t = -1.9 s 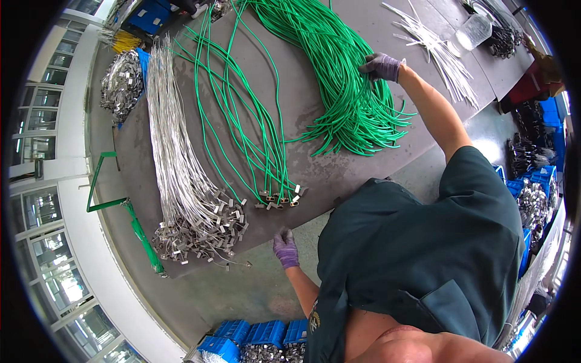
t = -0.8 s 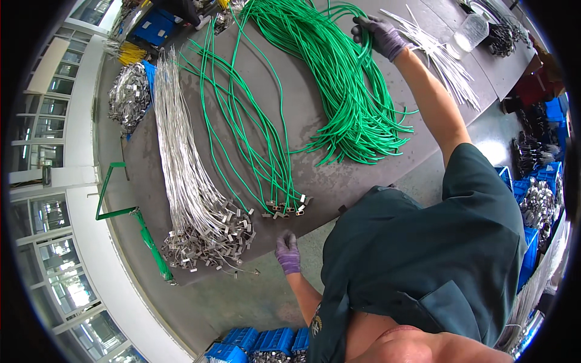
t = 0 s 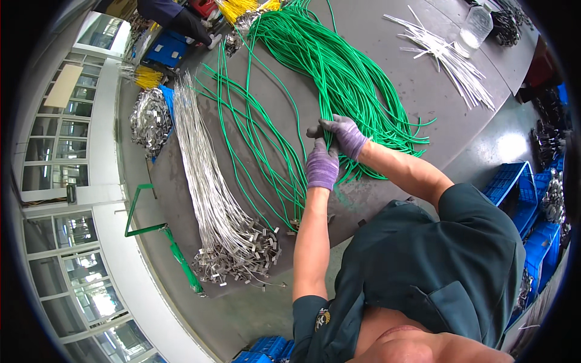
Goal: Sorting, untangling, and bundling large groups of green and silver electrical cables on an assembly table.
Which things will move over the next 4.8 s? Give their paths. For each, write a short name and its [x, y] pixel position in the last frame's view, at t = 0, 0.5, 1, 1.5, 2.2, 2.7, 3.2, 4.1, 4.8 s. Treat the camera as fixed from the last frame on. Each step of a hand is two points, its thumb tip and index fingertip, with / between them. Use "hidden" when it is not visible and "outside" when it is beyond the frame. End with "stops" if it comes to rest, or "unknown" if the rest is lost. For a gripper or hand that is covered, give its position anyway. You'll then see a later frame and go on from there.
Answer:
small bunch of green cable sleeves: [325, 104] [330, 112] [318, 116] [309, 144] [299, 167] [327, 145] [256, 94] [268, 132] [273, 135]
left hand: [334, 145]/[322, 142] [341, 151]/[332, 156] [326, 201]/[321, 199] [310, 271]/[308, 266] [275, 327]/[272, 324] [280, 308]/[282, 306] [263, 193]/[267, 188] [282, 171]/[291, 163] [284, 172]/[294, 161]
right hand: [322, 119]/[320, 122] [311, 71]/[312, 73] [300, 58]/[302, 59] [301, 47]/[302, 49] [307, 49]/[311, 51] [356, 9]/[352, 11] outside [316, 183]/[309, 181] [306, 181]/[305, 180]

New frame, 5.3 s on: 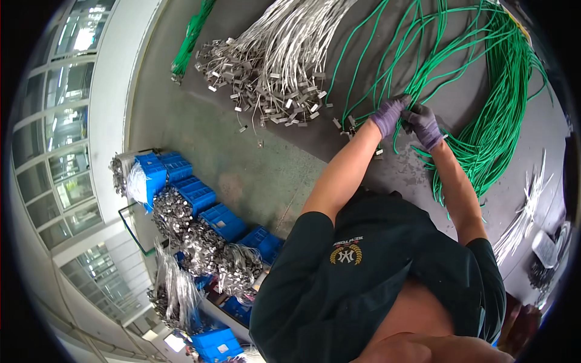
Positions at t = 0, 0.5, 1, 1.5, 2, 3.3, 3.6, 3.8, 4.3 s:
small bunch of green cable sleeves: [436, 64] [432, 62] [437, 60] [449, 66] [442, 56] [409, 21] [406, 19] [405, 18] [407, 23]
few silver wires with metal terminals: hidden hidden hidden hidden [277, 69] [312, 92] [304, 131] [302, 139] [313, 143]
left hand: [407, 96]/[413, 102] [379, 104]/[375, 95] [277, 84]/[269, 93] [268, 86]/[267, 89] [279, 92]/[274, 93] [314, 128]/[310, 117] [306, 198]/[310, 190] [297, 230]/[296, 220] [298, 231]/[301, 229]
right hand: [403, 110]/[404, 115] [409, 110]/[405, 110] [411, 111]/[405, 110] [431, 109]/[425, 107] [423, 106]/[417, 102] [325, 42]/[317, 45] [323, 26]/[319, 29] [315, 37]/[315, 40] [319, 46]/[320, 47]

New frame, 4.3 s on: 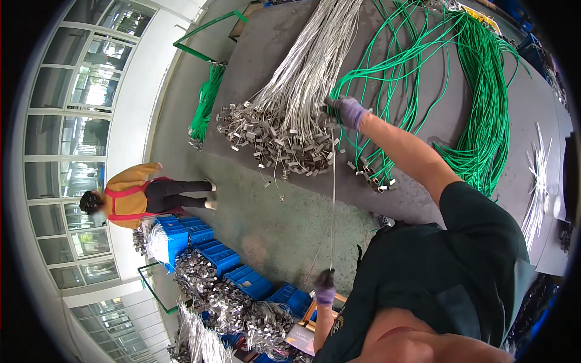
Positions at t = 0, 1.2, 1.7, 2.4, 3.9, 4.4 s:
small bunch of green cable sleeves: [390, 64] [410, 68] [408, 69] [408, 70] hidden [405, 69]
few silver wires with metal terminals: [333, 186] [356, 170] [354, 169] [354, 171] [355, 175] [358, 176]
left hand: [329, 273]/[332, 271] [349, 217]/[351, 217] [348, 216]/[349, 216] unknown
right hand: [326, 99]/[326, 101] [358, 89]/[355, 94] [357, 85]/[359, 89] [361, 92]/[357, 98] unknown

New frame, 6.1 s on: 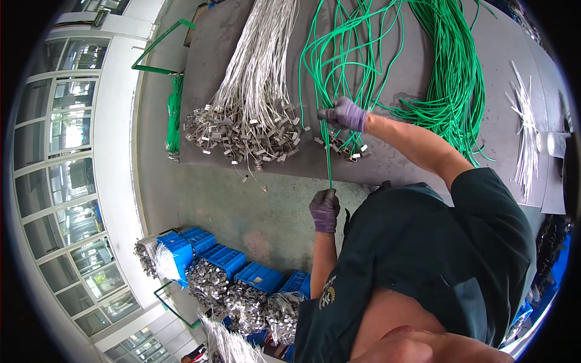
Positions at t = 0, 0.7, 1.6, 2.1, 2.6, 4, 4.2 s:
small bunch of green cable sleeves: [327, 44] [325, 60] [293, 43] [310, 76] [322, 75] [308, 52] [325, 49]
few silver wires with metal terminals: [329, 163] [328, 172] [302, 167] [315, 168] [320, 166] [313, 142] [323, 136]
left hand: [333, 191]/[334, 194] [333, 199]/[335, 200] [320, 208]/[324, 206] [322, 203]/[327, 204] [321, 193]/[325, 194] [324, 180]/[329, 183] [330, 174]/[335, 177]
right hand: [320, 117]/[327, 123] [320, 120]/[328, 115] [282, 107]/[301, 111] [314, 132]/[317, 127] [317, 127]/[322, 125] [304, 94]/[323, 102] [318, 85]/[330, 92]

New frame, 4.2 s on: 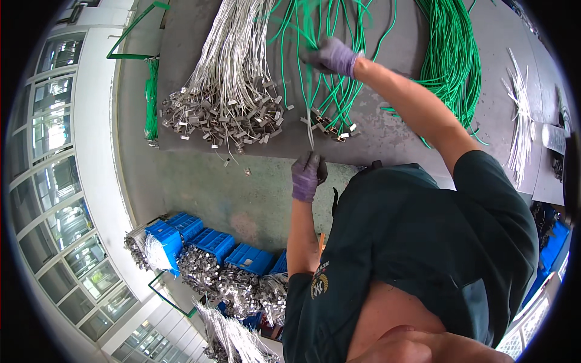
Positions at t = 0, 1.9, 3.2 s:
small bunch of green cable sleeves: [310, 23] [316, 80] [357, 20]
few silver wires with metal terminals: [309, 116] [302, 120] [294, 79]
left hand: [317, 156]/[323, 159] [299, 143]/[292, 132] [291, 129]/[291, 128]
right hand: [303, 62]/[316, 69] [307, 143]/[315, 147] [360, 56]/[354, 53]

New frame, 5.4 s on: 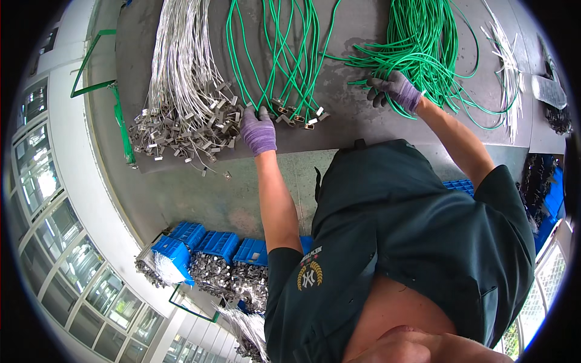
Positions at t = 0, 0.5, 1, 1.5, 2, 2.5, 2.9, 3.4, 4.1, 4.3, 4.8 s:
small bunch of green cable sleeves: [422, 60] [421, 61] [413, 57] [385, 43] [376, 42] [370, 40] [370, 39] [356, 33] [379, 22] [385, 24] [353, 56]
few silver wires with metal terminals: hidden hidden hidden hidden hidden hidden hidden hidden hidden [192, 124] [196, 144]
left hand: [262, 108]/[254, 108] [260, 108]/[252, 108] [261, 108]/[252, 108] [260, 112]/[253, 113] [259, 113]/[251, 112] [255, 114]/[248, 114] [255, 113]/[248, 115] [253, 113]/[246, 114] [208, 153]/[199, 159] [213, 147]/[202, 152] [222, 181]/[220, 177]
right hand: [373, 79]/[369, 85] [371, 81]/[368, 86] [354, 74]/[350, 79] [309, 68]/[310, 73] [300, 76]/[306, 81] [293, 73]/[299, 81] [293, 70]/[296, 78] [278, 69]/[283, 73] [335, 55]/[333, 61] [339, 62]/[337, 68] [288, 99]/[290, 103]

